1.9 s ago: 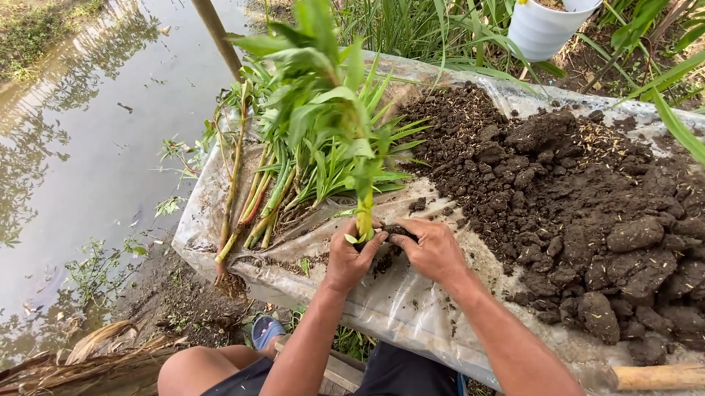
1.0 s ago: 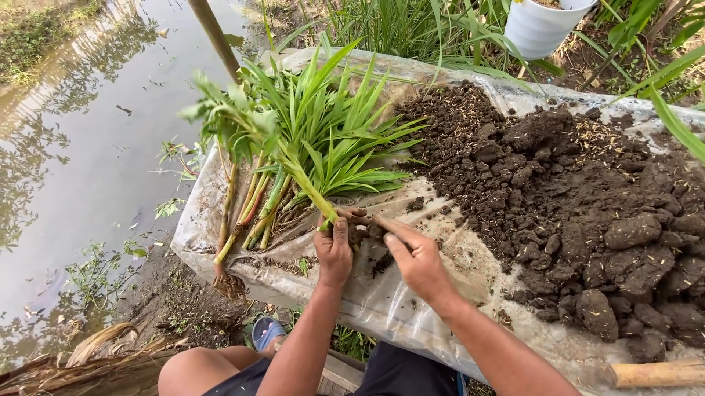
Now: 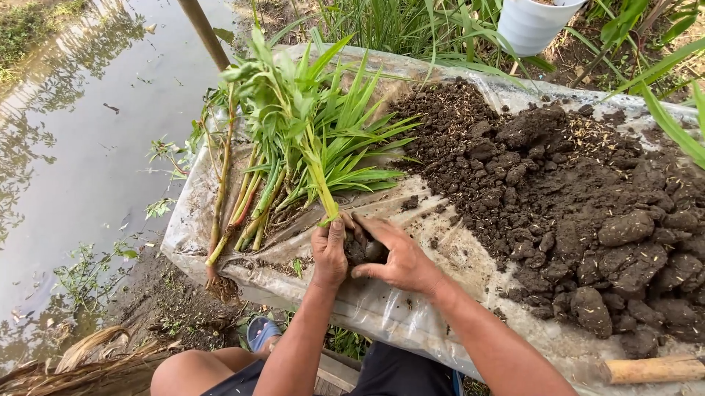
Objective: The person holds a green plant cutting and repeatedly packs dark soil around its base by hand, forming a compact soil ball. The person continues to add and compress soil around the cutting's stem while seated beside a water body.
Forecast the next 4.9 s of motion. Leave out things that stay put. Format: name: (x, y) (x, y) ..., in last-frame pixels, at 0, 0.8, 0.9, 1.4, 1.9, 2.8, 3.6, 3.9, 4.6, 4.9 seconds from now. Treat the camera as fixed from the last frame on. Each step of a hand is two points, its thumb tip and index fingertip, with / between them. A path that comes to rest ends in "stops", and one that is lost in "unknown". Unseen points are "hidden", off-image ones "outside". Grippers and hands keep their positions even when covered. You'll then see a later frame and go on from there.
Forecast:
green plant cutting with soil ball: (306, 154) (295, 154) (283, 157) (316, 147) (309, 148) (309, 148) (318, 131) (326, 127) (311, 122) (356, 131)
left hand: (338, 217)/(354, 228) (365, 225)/(350, 222) (361, 223)/(346, 222) (334, 216)/(348, 201) (360, 226)/(342, 197) (372, 234)/(355, 225) (358, 224)/(370, 203) (367, 230)/(376, 215) (359, 215)/(346, 209) (356, 222)/(350, 210)
right hand: (352, 275)/(357, 218) (354, 252)/(363, 220) (352, 255)/(361, 224) (356, 255)/(355, 231) (358, 250)/(359, 218) (355, 262)/(362, 224) (364, 265)/(359, 222) (358, 265)/(359, 229) (410, 208)/(407, 192) (405, 212)/(408, 197)

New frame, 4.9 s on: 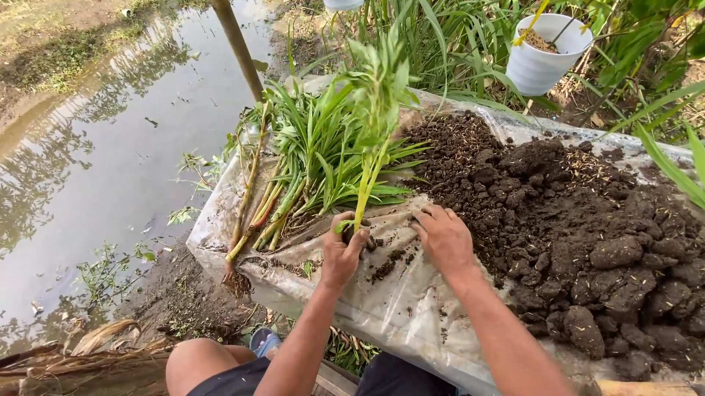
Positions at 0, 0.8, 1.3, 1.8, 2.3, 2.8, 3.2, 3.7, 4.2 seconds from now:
green plant cutting with soil ball: (372, 148) (380, 157) (367, 152) (387, 156) (326, 161) (397, 163) (366, 154) (383, 152) (297, 199)
left hand: (366, 230)/(361, 219) (355, 235)/(365, 224) (353, 242)/(361, 227) (351, 243)/(366, 232) (368, 243)/(363, 228) (361, 248)/(366, 232) (357, 245)/(364, 224) (353, 245)/(364, 219) (381, 237)/(391, 239)
right hand: (413, 227)/(416, 213) (378, 254)/(381, 224) (368, 250)/(370, 240) (371, 251)/(367, 245) (377, 248)/(374, 230) (369, 252)/(367, 241) (372, 253)/(370, 235) (365, 262)/(378, 225) (375, 253)/(386, 219)

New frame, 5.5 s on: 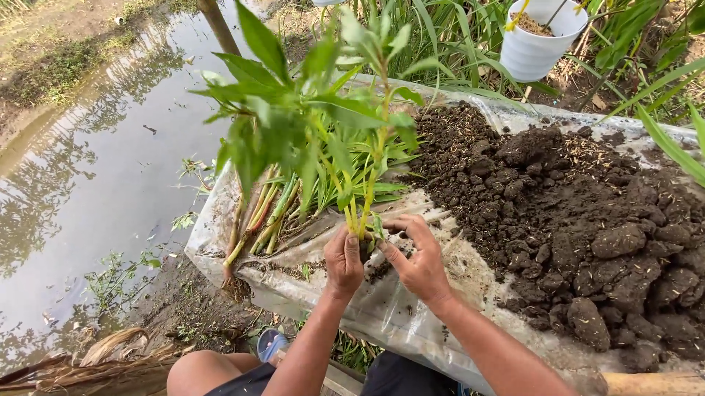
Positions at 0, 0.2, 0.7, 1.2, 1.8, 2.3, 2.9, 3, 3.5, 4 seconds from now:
green plant cutting with soil ball: (347, 148) (357, 151) (339, 155) (325, 153) (329, 154) (340, 161) (329, 158) (328, 160) (323, 161) (312, 163)
lump of dark soil: hidden hidden hidden hidden hidden hidden (525, 189) (523, 188) (437, 245) (434, 247)
left hand: (348, 236)/(368, 240) (354, 239)/(371, 244) (344, 238)/(370, 246) (330, 237)/(354, 241) (354, 242)/(359, 245) (353, 245)/(358, 248) (350, 243)/(356, 246) (348, 242)/(355, 244) (346, 242)/(354, 243) (326, 242)/(347, 237)
right hand: (380, 237)/(383, 221) (374, 246)/(377, 235) (393, 232)/(386, 224) (383, 249)/(372, 237) (482, 203)/(486, 195) (544, 205)/(551, 176) (519, 200)/(524, 181) (520, 194)/(523, 171) (435, 254)/(431, 234) (364, 252)/(366, 236)

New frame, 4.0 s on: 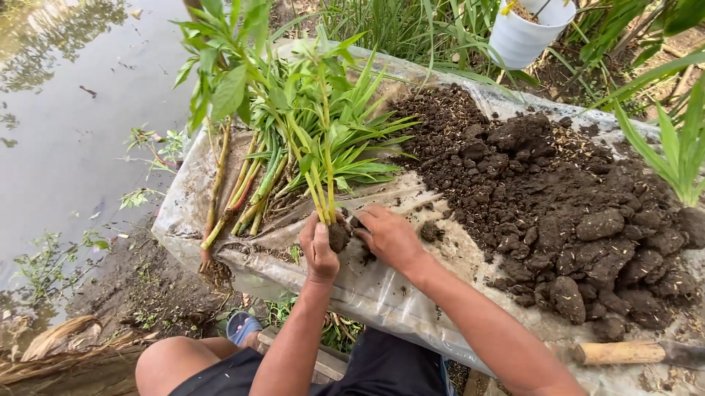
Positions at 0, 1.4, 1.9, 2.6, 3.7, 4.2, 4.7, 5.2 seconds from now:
green plant cutting with soil ball: (306, 137) (291, 137) (317, 138) (333, 142) (313, 147) (300, 156) (310, 146) (315, 146)
left hand: (320, 222)/(341, 218) (322, 225)/(339, 218) (321, 228)/(341, 218) (337, 235)/(351, 210) (331, 229)/(345, 210) (342, 228)/(342, 226) (350, 225)/(355, 231) (350, 234)/(338, 206)
right hand: (355, 233)/(356, 217) (377, 225)/(369, 209) (368, 221)/(362, 210) (361, 219)/(360, 205) (356, 236)/(355, 221) (360, 241)/(352, 231) (351, 240)/(354, 212) (358, 235)/(357, 210)

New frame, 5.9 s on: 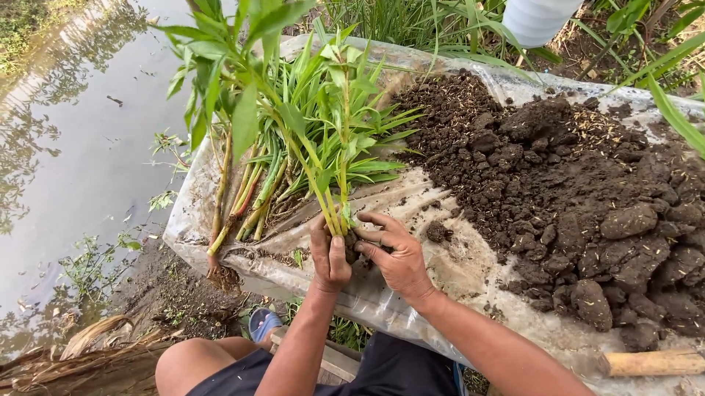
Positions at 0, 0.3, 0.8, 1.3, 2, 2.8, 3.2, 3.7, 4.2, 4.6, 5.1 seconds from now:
green plant cutting with soil ball: (313, 148) (313, 150) (325, 148) (277, 170) (310, 160) (358, 126) (360, 127) (344, 127) (362, 128) (377, 129) (367, 134)
left hand: (332, 238)/(331, 207) (334, 235)/(334, 207) (334, 239)/(338, 217) (344, 237)/(343, 214) (340, 242)/(350, 223) (351, 220)/(362, 187) (350, 209)/(376, 188) (326, 224)/(367, 203) (332, 241)/(367, 212) (369, 226)/(365, 206) (334, 228)/(350, 239)
right hand: (355, 243)/(356, 229) (355, 243)/(354, 228) (354, 252)/(346, 237) (353, 243)/(349, 233) (354, 243)/(347, 228) (367, 240)/(378, 203) (371, 240)/(367, 210) (364, 256)/(360, 218) (358, 254)/(353, 222) (375, 247)/(362, 210) (364, 245)/(363, 216)

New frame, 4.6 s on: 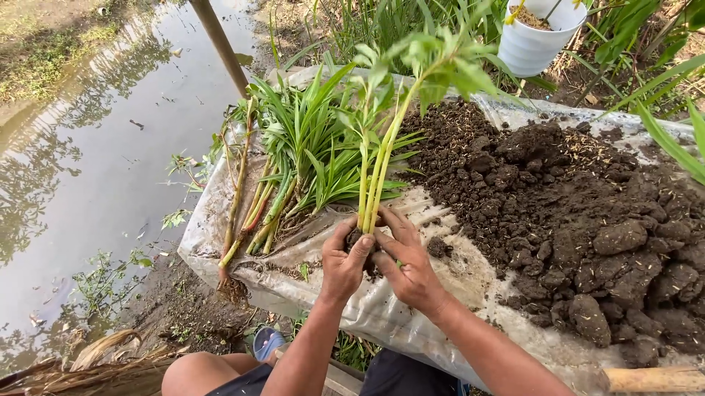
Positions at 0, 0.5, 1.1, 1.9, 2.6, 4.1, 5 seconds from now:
green plant cutting with soil ball: (381, 148) (372, 153) (356, 157) (343, 157) (339, 155) (339, 162) (346, 161)
left hand: (373, 238)/(370, 220) (340, 241)/(355, 252) (346, 245)/(358, 253) (334, 238)/(350, 245) (336, 240)/(358, 236) (333, 240)/(358, 232) (336, 243)/(364, 233)
right hand: (378, 257)/(367, 223) (368, 256)/(368, 228) (559, 186)/(582, 190) (553, 205)/(562, 209) (544, 210)/(562, 203) (432, 235)/(438, 272) (407, 247)/(395, 244)

